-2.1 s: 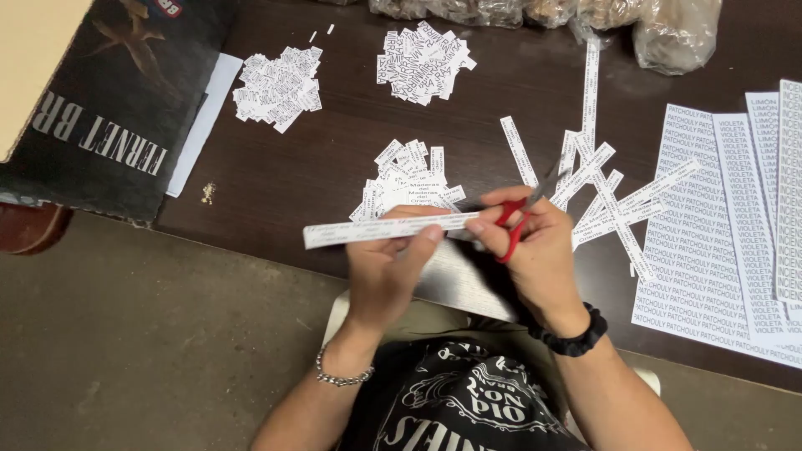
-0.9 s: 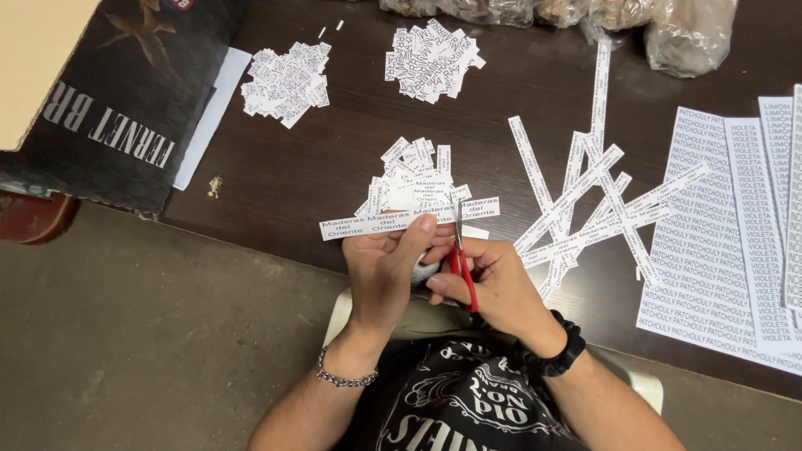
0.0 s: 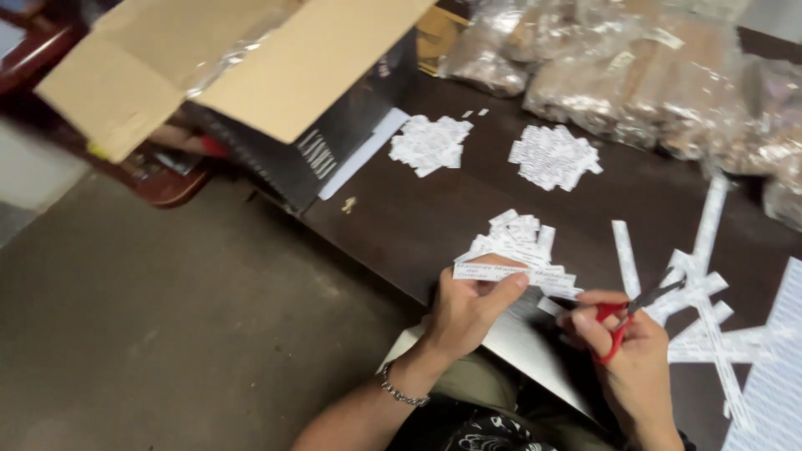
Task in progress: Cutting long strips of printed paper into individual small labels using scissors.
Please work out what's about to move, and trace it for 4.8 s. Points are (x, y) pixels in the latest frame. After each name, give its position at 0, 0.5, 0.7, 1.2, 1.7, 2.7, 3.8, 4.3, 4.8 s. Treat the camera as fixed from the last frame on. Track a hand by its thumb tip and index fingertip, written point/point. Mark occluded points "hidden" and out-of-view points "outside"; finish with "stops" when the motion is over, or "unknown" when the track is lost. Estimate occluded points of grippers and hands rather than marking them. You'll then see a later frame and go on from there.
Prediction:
red-handled scissors: (629, 309) (558, 337) (551, 338) (566, 328) (563, 323) (561, 332) (801, 387) outside outside
printed paper strip: (514, 274) (525, 270) (538, 284) (545, 293) (533, 286) (574, 281) hidden hidden hidden
left hand: (525, 276)/(528, 275) (533, 271)/(535, 266) (561, 289)/(559, 304) (563, 299)/(557, 311) (572, 284)/(569, 298) (560, 283)/(550, 296) (564, 355)/(550, 370) (587, 338)/(589, 306) (603, 308)/(633, 313)
right hand: (578, 315)/(579, 301) (528, 360)/(521, 337) (516, 367)/(517, 345) (522, 348)/(526, 348) (526, 343)/(526, 341) (525, 354)/(523, 329) outside/(737, 401) outside outside

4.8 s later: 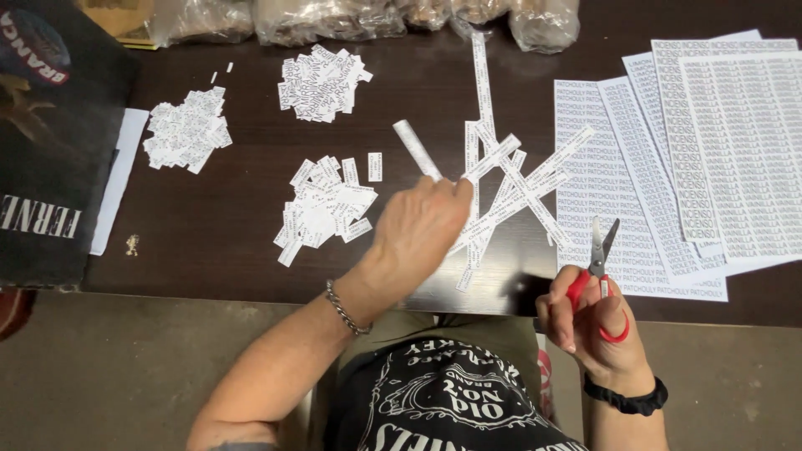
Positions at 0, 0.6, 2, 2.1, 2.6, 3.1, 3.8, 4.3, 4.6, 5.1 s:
red-handled scissors: (595, 276) (556, 272) (589, 186) (575, 154) (550, 190) (419, 221) (367, 256) (409, 208) (404, 194) (384, 175)
printed paper strip: (477, 174) (460, 183) (501, 201) (490, 203) (408, 234) (276, 224) (296, 231) (280, 235) (287, 245) (228, 228)
left hand: (427, 210)/(450, 201) (384, 192)/(403, 194) (393, 258)/(398, 262) (366, 271)/(370, 272) (319, 261)/(321, 271) (312, 220)/(328, 236) (340, 221)/(357, 239) (334, 229)/(343, 226) (341, 234)/(344, 233) (261, 205)/(278, 222)
right hand: (615, 297)/(551, 302) (563, 286)/(513, 303) (550, 161)/(545, 162) (563, 185)/(548, 166) (493, 206)/(514, 186) (377, 260)/(385, 236) (335, 292)/(343, 284) (361, 230)/(365, 213) (362, 222)/(373, 192) (351, 218)/(362, 177)

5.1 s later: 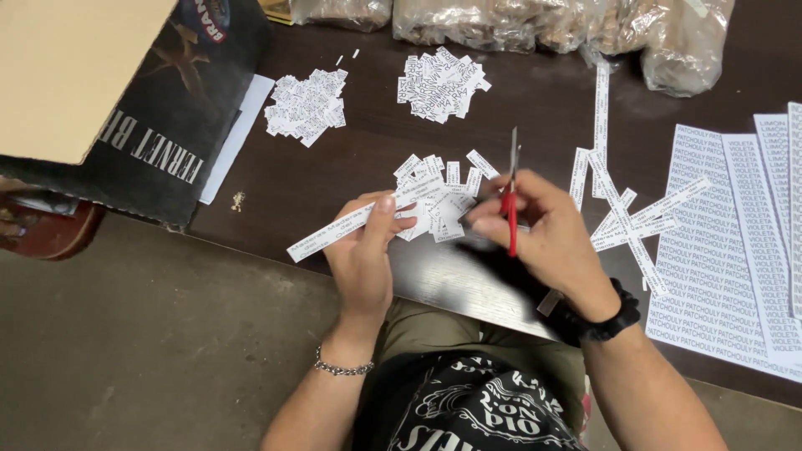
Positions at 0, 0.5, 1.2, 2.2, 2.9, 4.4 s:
red-handled scissors: (510, 194) (459, 246) (465, 241) (462, 260) (507, 221) (459, 257)
printed paper strip: (366, 215) (405, 219) (387, 225) (433, 226) (421, 236) (453, 222)
left hand: (393, 199)/(399, 217) (437, 195)/(442, 217) (441, 200)/(441, 211) (440, 233)/(440, 245) (451, 235)/(453, 241) (443, 232)/(446, 241)
right hand: (469, 229)/(483, 191) (431, 282)/(429, 267) (432, 267)/(434, 264) (434, 295)/(432, 277) (456, 247)/(462, 218) (432, 288)/(431, 283)

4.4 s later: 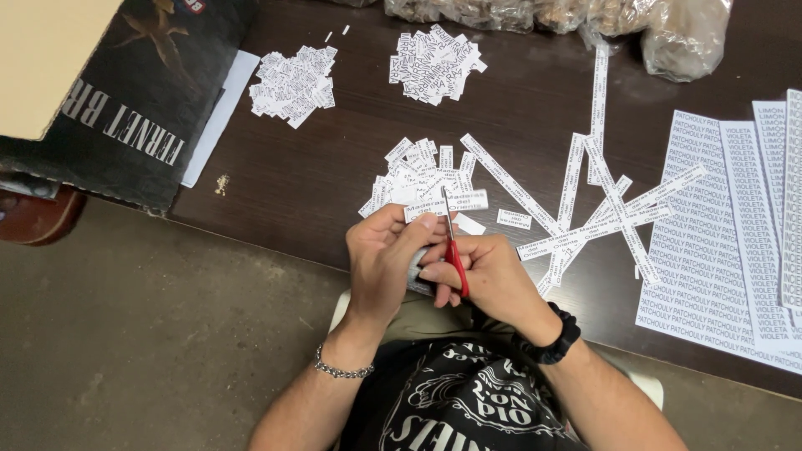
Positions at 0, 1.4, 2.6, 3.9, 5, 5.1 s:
red-handled scissors: (451, 243) (668, 300) (549, 218) (500, 219) (459, 249) (459, 248)
printed paper strip: (513, 187) (541, 218) (411, 199) (374, 218) (409, 222) (409, 222)
left hand: (435, 217)/(438, 227) (506, 183)/(514, 198) (454, 189)/(456, 218) (440, 208)/(442, 220) (441, 216)/(442, 225) (442, 215)/(444, 226)
right hand: (423, 275)/(422, 270) (693, 331)/(606, 316) (490, 233)/(496, 212) (450, 233)/(457, 209) (427, 286)/(424, 263) (426, 284)/(423, 263)

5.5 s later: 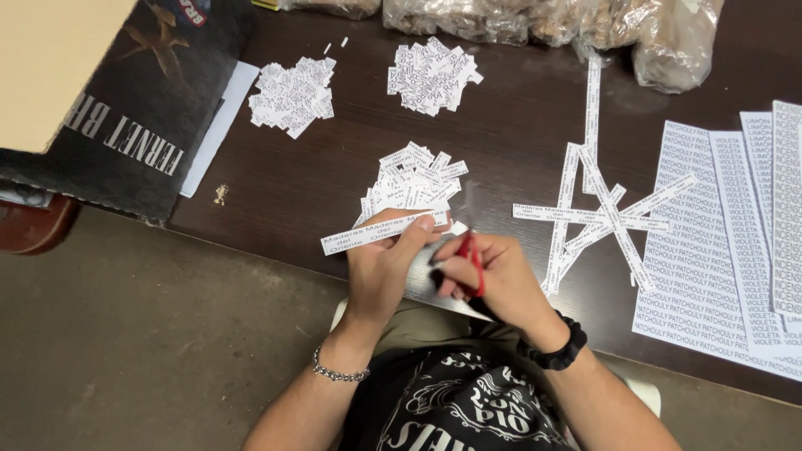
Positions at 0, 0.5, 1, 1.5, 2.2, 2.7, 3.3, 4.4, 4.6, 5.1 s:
red-handled scissors: (470, 243) (549, 204) (457, 256) (456, 253) (541, 215) (457, 267) (458, 262) (658, 336) (641, 340) (613, 295)
printed paper strip: (385, 231) (403, 223) (429, 223) (430, 222) (428, 229) (454, 227) (453, 228) hidden hidden hidden
printed paper strip: (590, 217) (590, 217) (590, 217) (590, 217) (590, 217) (590, 217) (590, 217) (611, 224) (598, 222) (597, 226)
left hand: (430, 221)/(433, 234) (419, 232)/(421, 239) (435, 234)/(435, 245) (440, 224)/(443, 233) (415, 237)/(417, 245) (450, 229)/(453, 239) (446, 228)/(449, 236) (525, 226)/(522, 227) (500, 201)/(518, 206) (552, 227)/(557, 229)
right hand: (436, 264)/(435, 258) (494, 216)/(502, 196) (423, 288)/(423, 272) (423, 282)/(424, 276) (483, 227)/(498, 205) (424, 300)/(435, 295) (427, 294)/(431, 291) (668, 351)/(598, 353) (661, 371)/(581, 361) (559, 298)/(557, 269)

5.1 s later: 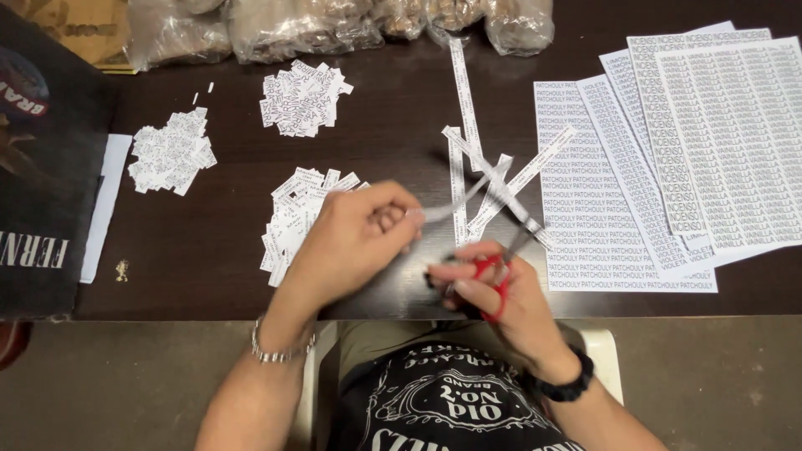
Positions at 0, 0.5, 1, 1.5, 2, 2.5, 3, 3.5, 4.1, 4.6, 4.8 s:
red-handled scissors: (501, 266) (476, 202) (379, 262) (342, 277) (347, 273) (402, 210) (340, 278) (341, 269) (396, 218) (335, 283) (332, 284)
printed paper strip: (449, 209) (347, 258) (215, 268) (230, 277) (213, 282) (252, 268) (233, 268) (225, 272) (214, 267) (264, 264) (268, 264)
left hand: (414, 220)/(422, 219) (285, 304)/(286, 305) (285, 236)/(301, 244) (309, 247)/(315, 255) (300, 247)/(309, 256) (305, 255)/(312, 249) (301, 246)/(315, 255) (292, 244)/(315, 257) (275, 256)/(286, 267) (308, 249)/(318, 260) (310, 247)/(318, 270)
right hand: (451, 283)/(450, 254) (423, 211)/(435, 194) (348, 306)/(344, 275) (313, 320)/(322, 308) (318, 311)/(326, 302) (353, 236)/(367, 209) (316, 317)/(317, 298) (314, 305)/(319, 301) (356, 250)/(360, 226) (307, 325)/(323, 316) (299, 325)/(316, 317)

